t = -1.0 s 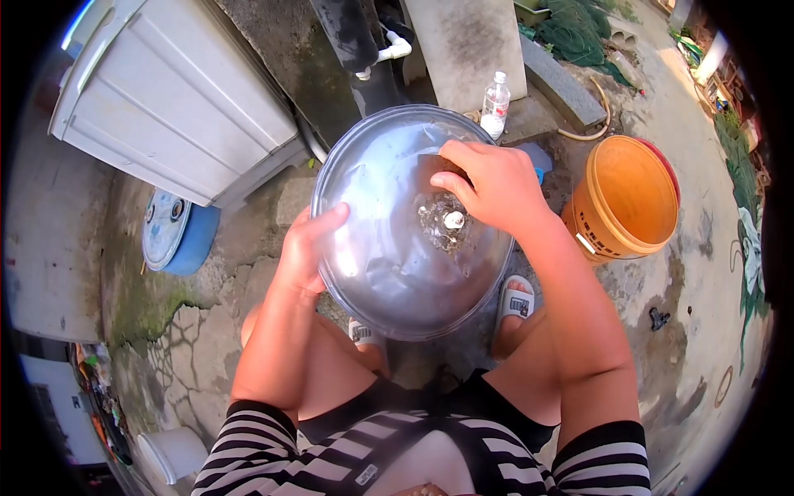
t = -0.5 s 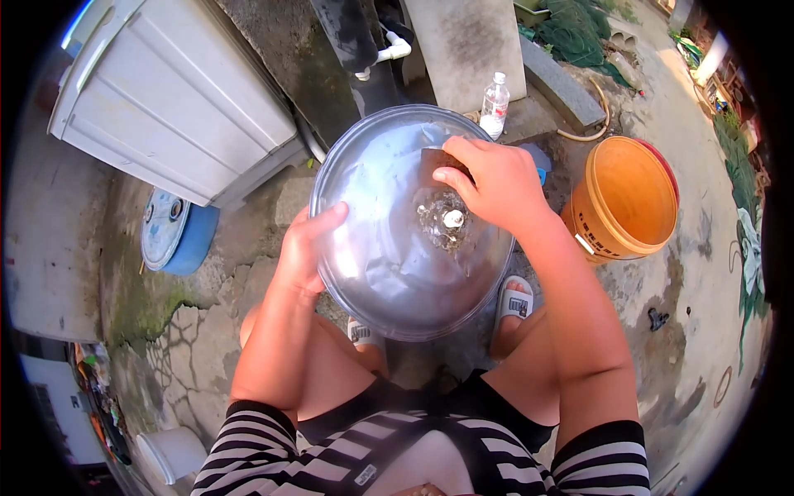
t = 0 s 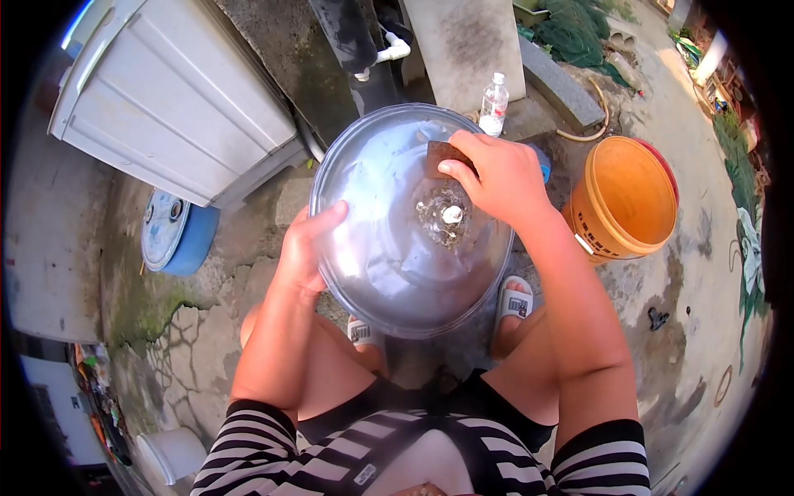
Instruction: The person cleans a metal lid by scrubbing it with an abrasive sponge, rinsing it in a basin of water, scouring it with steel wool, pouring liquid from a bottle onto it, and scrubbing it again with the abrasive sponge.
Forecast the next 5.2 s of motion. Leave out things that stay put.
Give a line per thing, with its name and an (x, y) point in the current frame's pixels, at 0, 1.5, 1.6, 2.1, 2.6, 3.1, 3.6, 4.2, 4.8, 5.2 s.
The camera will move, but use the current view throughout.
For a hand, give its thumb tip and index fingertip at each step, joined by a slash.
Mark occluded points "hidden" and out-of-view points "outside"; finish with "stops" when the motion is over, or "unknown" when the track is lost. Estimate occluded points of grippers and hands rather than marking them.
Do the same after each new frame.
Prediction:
left hand: (341, 205)/(355, 190) (359, 207)/(369, 195) (357, 205)/(368, 194) (356, 204)/(369, 193) (351, 200)/(366, 192) (351, 200)/(363, 188) (349, 199)/(362, 188) (338, 196)/(354, 182) stops
right hand: (447, 168)/(459, 150) (432, 165)/(446, 146) (431, 167)/(443, 146) (428, 166)/(442, 147) (431, 166)/(443, 146) (427, 164)/(441, 144) (428, 163)/(441, 143) (433, 161)/(446, 140) (432, 165)/(445, 144) (439, 158)/(452, 137)

